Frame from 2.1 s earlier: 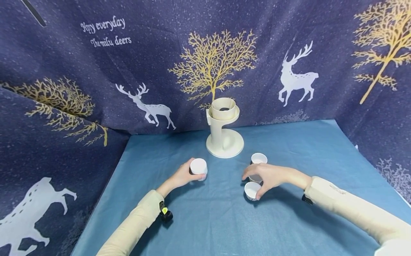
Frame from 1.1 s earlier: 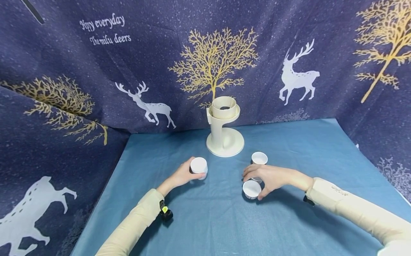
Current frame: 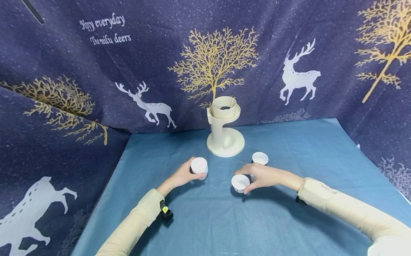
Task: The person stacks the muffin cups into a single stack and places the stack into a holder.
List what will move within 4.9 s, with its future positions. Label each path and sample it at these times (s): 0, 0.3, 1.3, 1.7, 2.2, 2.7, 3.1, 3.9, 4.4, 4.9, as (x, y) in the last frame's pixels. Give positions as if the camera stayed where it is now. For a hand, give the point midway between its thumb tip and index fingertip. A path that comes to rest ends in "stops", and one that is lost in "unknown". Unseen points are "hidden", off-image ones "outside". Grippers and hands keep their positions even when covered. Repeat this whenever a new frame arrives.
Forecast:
white paper muffin cup: (240, 183) (239, 183) (236, 182) (234, 180) (230, 177) (229, 176) (227, 176) (226, 176) (224, 174) (222, 173)
right hand: (239, 185) (236, 184) (233, 183) (231, 182) (227, 179) (225, 178) (224, 178) (223, 179) (221, 177) (218, 176)

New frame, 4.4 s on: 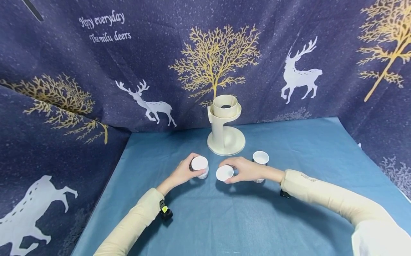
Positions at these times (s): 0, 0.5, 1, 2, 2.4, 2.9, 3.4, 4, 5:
white paper muffin cup: (225, 174) (223, 172) (220, 169) (214, 162) (212, 161) (209, 159) (203, 160) (199, 160) (199, 164)
right hand: (222, 176) (219, 175) (216, 172) (210, 165) (207, 162) (205, 161) (199, 161) (195, 159) (196, 166)

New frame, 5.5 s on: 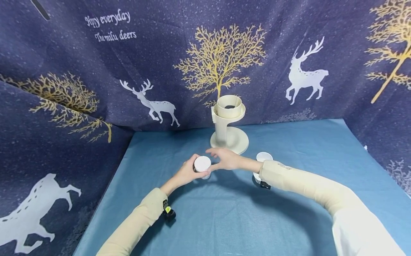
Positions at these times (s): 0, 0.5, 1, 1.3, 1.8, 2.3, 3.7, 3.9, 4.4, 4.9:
white paper muffin cup: (258, 177) (258, 177) (258, 177) (258, 177) (258, 177) (263, 175) (253, 173) (251, 173) (243, 170) (236, 168)
right hand: (206, 161) (222, 159) (235, 159) (243, 161) (252, 173) (256, 179) (250, 174) (247, 174) (239, 171) (233, 169)

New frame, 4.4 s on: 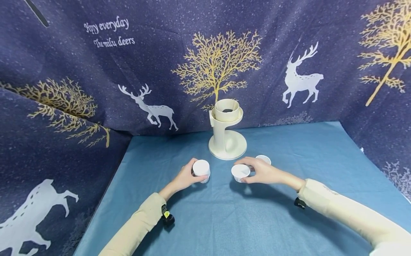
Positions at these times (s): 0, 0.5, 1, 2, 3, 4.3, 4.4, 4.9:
white paper muffin cup: (241, 173) (234, 170) (228, 169) (215, 162) (200, 165) (201, 168) stops
right hand: (237, 174) (231, 172) (225, 170) (210, 163) (197, 164) (207, 160) (210, 159) (230, 152)

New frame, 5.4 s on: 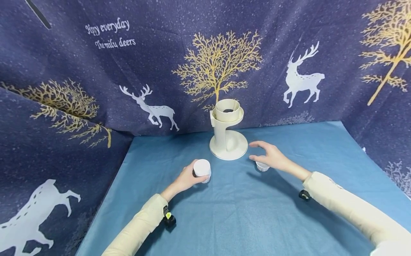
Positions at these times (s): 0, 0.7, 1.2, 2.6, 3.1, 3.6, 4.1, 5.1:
white paper muffin cup: (263, 165) (263, 165) (263, 163) (253, 161) (245, 161) (238, 161) (231, 159) (219, 156)
right hand: (249, 151) (260, 159) (262, 162) (251, 162) (242, 163) (236, 161) (229, 160) (217, 158)

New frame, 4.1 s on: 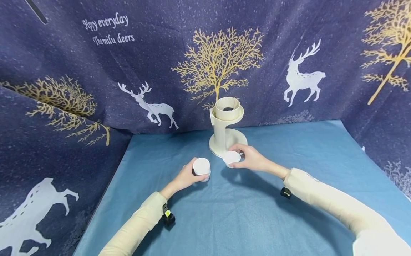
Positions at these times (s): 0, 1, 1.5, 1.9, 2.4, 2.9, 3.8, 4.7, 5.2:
white paper muffin cup: (232, 159) (220, 156) (215, 156) (207, 158) (201, 161) (200, 165) stops
right hand: (229, 159) (217, 157) (211, 157) (204, 157) (198, 160) (197, 165) (198, 167) (204, 171) (202, 172)

